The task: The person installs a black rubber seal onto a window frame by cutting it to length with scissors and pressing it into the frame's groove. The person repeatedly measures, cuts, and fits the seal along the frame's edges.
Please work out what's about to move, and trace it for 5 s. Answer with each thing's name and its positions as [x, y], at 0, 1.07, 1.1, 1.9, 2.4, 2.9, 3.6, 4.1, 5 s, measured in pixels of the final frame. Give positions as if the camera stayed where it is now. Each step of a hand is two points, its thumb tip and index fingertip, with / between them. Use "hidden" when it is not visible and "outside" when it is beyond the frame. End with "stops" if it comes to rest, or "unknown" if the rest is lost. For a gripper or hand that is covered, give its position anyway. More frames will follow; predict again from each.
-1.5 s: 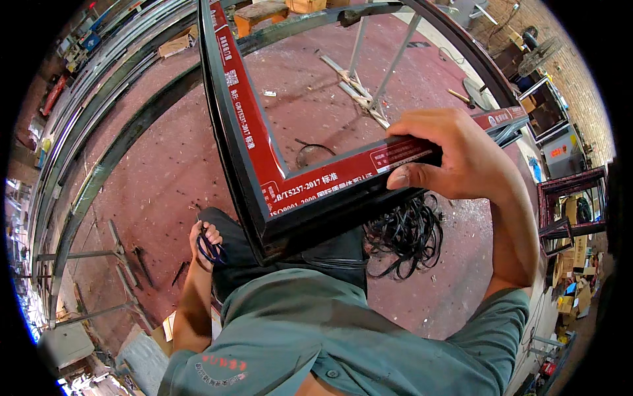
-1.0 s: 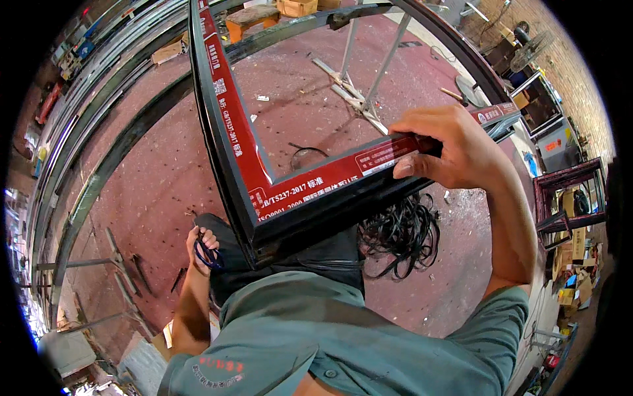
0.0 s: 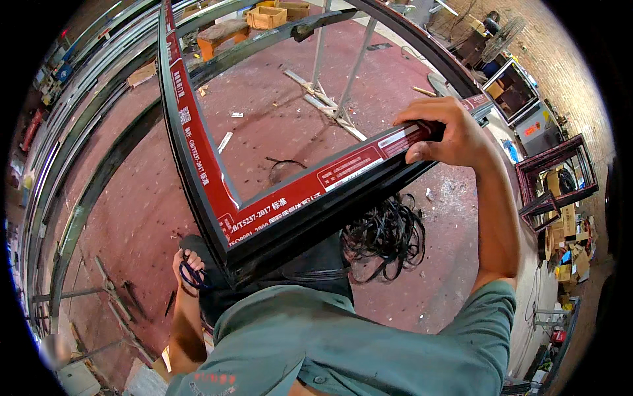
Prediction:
black window frame with red tape: [316, 188] [335, 178] [336, 177] [351, 166] [356, 166] [358, 165] [359, 164] [356, 162] [264, 216]
right hand: [408, 165]/[406, 127] [420, 148]/[421, 119] [419, 148]/[420, 119] [434, 138]/[434, 112] [450, 136]/[446, 107] [452, 128]/[452, 104] [460, 121]/[459, 98] [465, 114]/[466, 94] [377, 177]/[379, 131]

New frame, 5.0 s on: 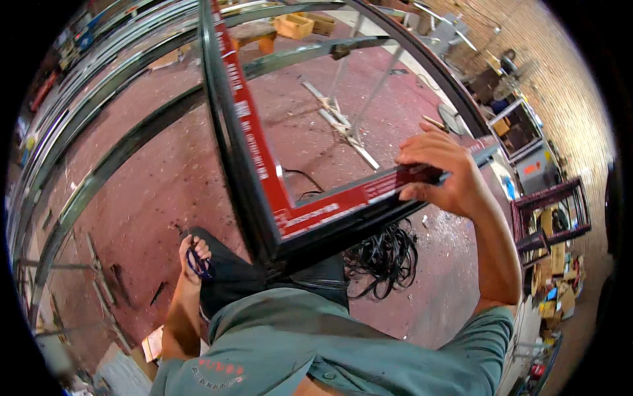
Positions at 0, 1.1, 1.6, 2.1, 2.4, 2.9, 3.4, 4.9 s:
black window frame with red tape: [297, 220] [193, 106] [258, 106] [280, 103] [255, 107] [166, 181] [146, 194] [178, 166]
scissors with dark loop handles: [195, 257] [201, 262] [238, 207] [284, 154] [275, 174] [200, 256] [199, 259] [320, 228]
left hand: [189, 235]/[195, 241] [192, 232]/[197, 239] [232, 171]/[253, 173] [258, 93]/[285, 109] [251, 108]/[274, 129] [159, 194]/[192, 196] [147, 213]/[173, 193] [226, 254]/[220, 238]
right hand: [403, 199]/[408, 160] [261, 201]/[306, 190] [432, 263]/[440, 240] [468, 245]/[488, 225] [451, 240]/[476, 227] [424, 199]/[452, 173] [375, 101]/[378, 67] [307, 239]/[318, 231]

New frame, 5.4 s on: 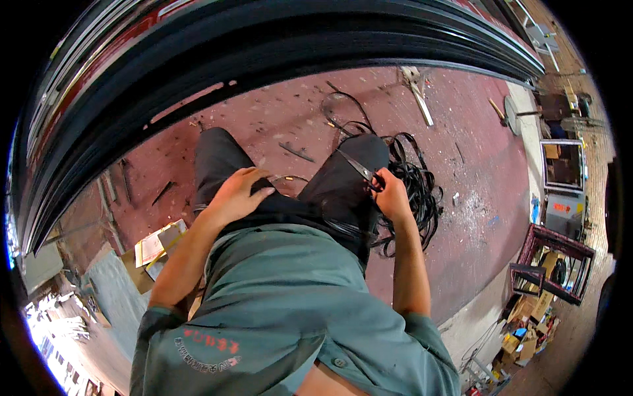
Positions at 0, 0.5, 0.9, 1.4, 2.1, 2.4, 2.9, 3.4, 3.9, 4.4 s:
scissors with dark loop handles: [368, 176] [405, 159] [448, 185] [442, 177] [426, 200] [453, 203] [419, 207] [385, 215] [361, 221] [358, 219]
black rubber seal strip: [277, 198] [358, 164] [354, 151] [325, 151] [378, 176] [358, 177] [351, 174] [342, 168] [327, 168] [322, 167]
left hand: [271, 193]/[269, 174] [357, 182]/[358, 183] [302, 165]/[306, 164] [273, 194]/[275, 180] [375, 194]/[385, 173] [340, 198]/[347, 177] [354, 186]/[359, 174] [342, 176]/[344, 176] [329, 171]/[326, 173] [321, 165]/[323, 172]
right hand: [367, 188]/[377, 182] [400, 171]/[401, 160] [434, 185]/[440, 178] [425, 178]/[429, 180] [400, 188]/[419, 196] [424, 185]/[440, 196] [383, 196]/[402, 201] [378, 237]/[366, 232] [351, 239]/[349, 241] [345, 237]/[348, 244]

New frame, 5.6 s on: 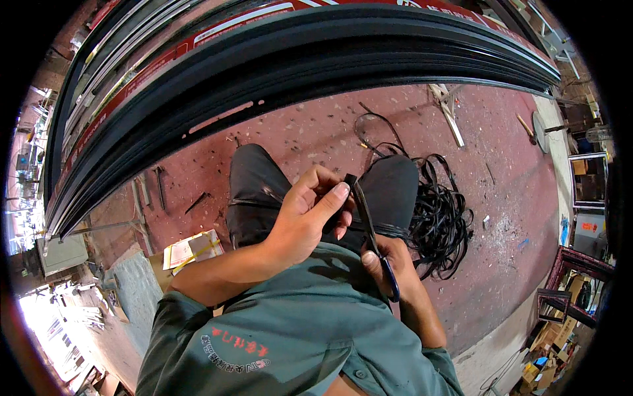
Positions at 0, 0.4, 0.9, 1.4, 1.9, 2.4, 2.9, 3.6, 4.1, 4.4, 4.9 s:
scissors with dark loop handles: [372, 238] [379, 230] [399, 223] [426, 212] [399, 209] [359, 206] [372, 171] [441, 149] [379, 171] [373, 193] [372, 243]
black rubber seal strip: [347, 185] [342, 179] [347, 183] [299, 155] [306, 209] [312, 192] [316, 198] [247, 197] [264, 209] [235, 195] [307, 209]
left hand: [343, 187]/[341, 188] [335, 185]/[335, 181] [339, 192]/[342, 184] [292, 154]/[295, 138] [265, 207]/[259, 195] [302, 203]/[301, 187] [295, 220]/[296, 207] [169, 224]/[170, 220] [167, 202]/[171, 196] [241, 200]/[242, 194] [319, 218]/[320, 213]
right hand: [362, 253]/[369, 260] [365, 242]/[363, 250] [370, 232]/[371, 241] [397, 216]/[403, 219] [378, 218]/[389, 221] [334, 213]/[342, 204] [348, 181]/[350, 182] [426, 142]/[428, 146] [361, 179]/[371, 179] [360, 202]/[368, 212] [365, 267]/[376, 259]

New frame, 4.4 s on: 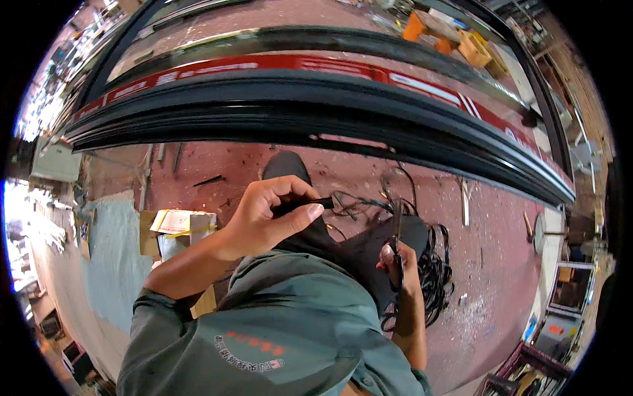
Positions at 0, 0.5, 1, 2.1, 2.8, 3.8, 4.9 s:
scissors with dark loop handles: [396, 243] [390, 284] [389, 286] [384, 286] [382, 288] [421, 237] [504, 278]
black rubber seal strip: [309, 204] [361, 239] [354, 239] [350, 236] [350, 238] hidden [419, 230]
left hand: [315, 211]/[314, 205] [369, 250]/[368, 246] [368, 251]/[366, 248] [366, 251]/[361, 248] [365, 252]/[363, 249] [377, 220]/[378, 219] [394, 241]/[394, 225]
right hand: [383, 246]/[384, 256] [385, 301]/[385, 298] [384, 304]/[387, 300] [373, 308]/[380, 303] [365, 299]/[374, 304] [403, 244]/[395, 234] [490, 256]/[495, 265]

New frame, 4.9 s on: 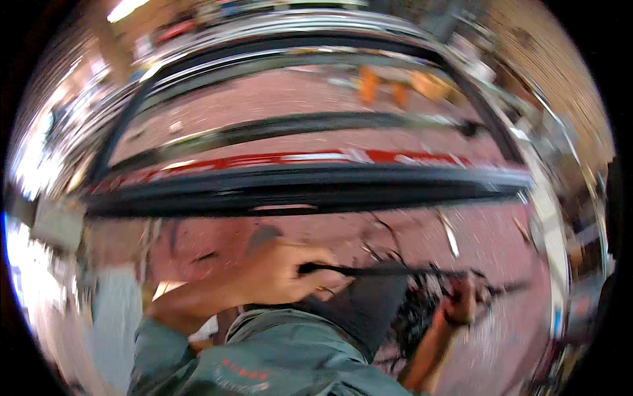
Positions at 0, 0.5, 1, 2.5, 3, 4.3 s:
scissors with dark loop handles: [480, 293] [505, 256] [523, 221] [390, 275] [358, 287] [355, 291]
black rubber seal strip: [371, 270] [464, 217] hidden [286, 128] [398, 134] [271, 178]
left hand: [336, 280]/[337, 267] [445, 218]/[436, 208] [416, 171]/[408, 164] [250, 174]/[259, 155] [437, 184]/[444, 184] unknown
right hand: [459, 278]/[467, 285] [493, 235]/[492, 249] [519, 246]/[523, 242] [386, 264]/[385, 256] [334, 292]/[346, 296] [338, 287]/[344, 283]

